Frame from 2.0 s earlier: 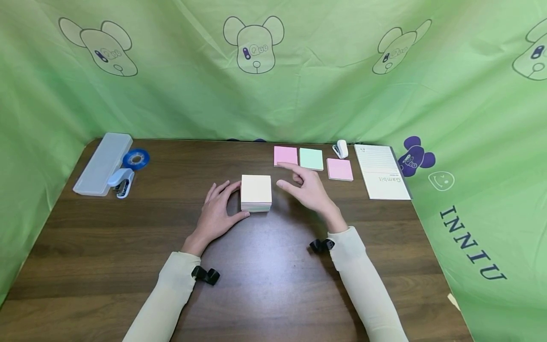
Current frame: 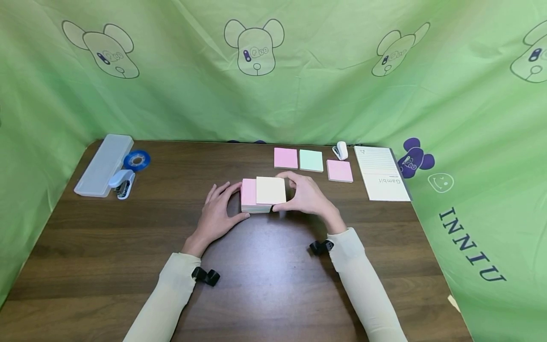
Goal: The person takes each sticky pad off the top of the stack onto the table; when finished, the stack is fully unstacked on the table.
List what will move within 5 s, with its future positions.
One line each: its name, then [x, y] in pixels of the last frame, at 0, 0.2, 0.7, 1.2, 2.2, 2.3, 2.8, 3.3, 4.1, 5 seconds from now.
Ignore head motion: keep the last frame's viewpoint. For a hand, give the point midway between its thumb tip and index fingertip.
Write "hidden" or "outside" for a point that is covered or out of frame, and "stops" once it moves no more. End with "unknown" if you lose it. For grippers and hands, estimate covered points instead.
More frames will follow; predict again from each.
pale yellow sticky pad: [271, 190] [272, 191] [279, 185] [292, 178] [286, 188] [287, 188] [287, 188] [286, 184] stops
right hand: [277, 195] [278, 195] [286, 189] [297, 182] [293, 189] [293, 190] [294, 189] [293, 184] stops

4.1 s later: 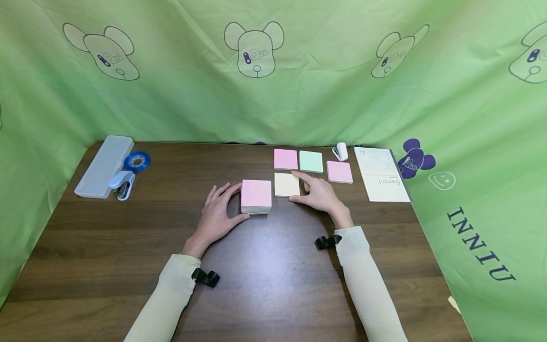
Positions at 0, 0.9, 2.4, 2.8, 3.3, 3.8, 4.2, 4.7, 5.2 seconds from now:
pink sticky pad: [256, 193] [256, 193] [256, 193] [256, 193] [257, 193] [258, 193] [262, 193] [265, 193] [268, 194]
right hand: [294, 185] [294, 185] [278, 188] [271, 193] [266, 195] [266, 196] [271, 195] [272, 195] [275, 198]

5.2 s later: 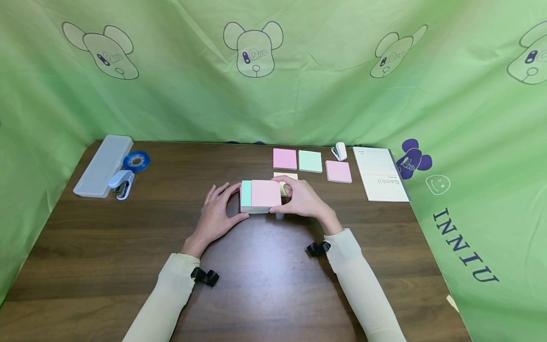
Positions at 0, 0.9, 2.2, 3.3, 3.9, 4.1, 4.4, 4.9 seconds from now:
pink sticky pad: [267, 193] [272, 187] [306, 187] [314, 191] stops
right hand: [274, 197] [280, 192] [313, 190] [322, 193] [319, 192] stops

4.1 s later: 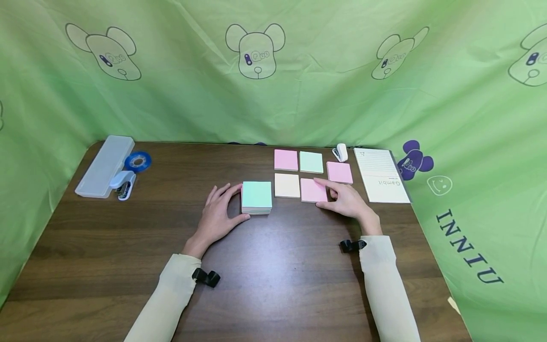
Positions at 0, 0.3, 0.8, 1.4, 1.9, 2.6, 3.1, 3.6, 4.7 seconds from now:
right hand: [320, 193] [320, 190] [320, 190] [318, 189] [305, 189] [288, 192] [276, 194] [269, 195] [273, 197]

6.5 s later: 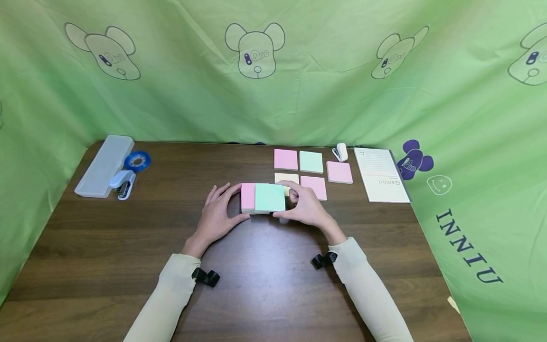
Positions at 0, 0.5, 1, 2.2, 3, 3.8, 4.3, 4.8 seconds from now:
mint green sticky pad: [270, 198] [277, 196] [290, 198] [328, 197] [345, 198] stops
right hand: [278, 201] [285, 201] [298, 201] [336, 200] [355, 201] stops

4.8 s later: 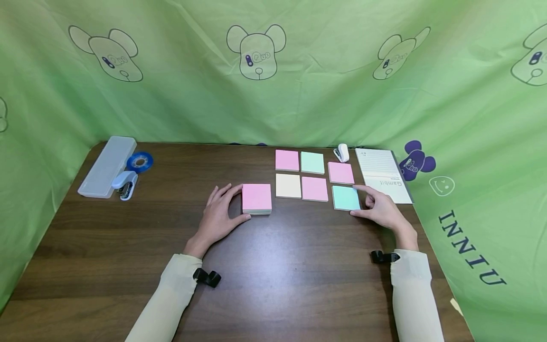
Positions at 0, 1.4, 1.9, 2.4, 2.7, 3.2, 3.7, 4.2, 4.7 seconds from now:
right hand: [357, 200] [344, 189] [328, 191] [310, 196] [302, 198] [284, 199] [272, 199] stops

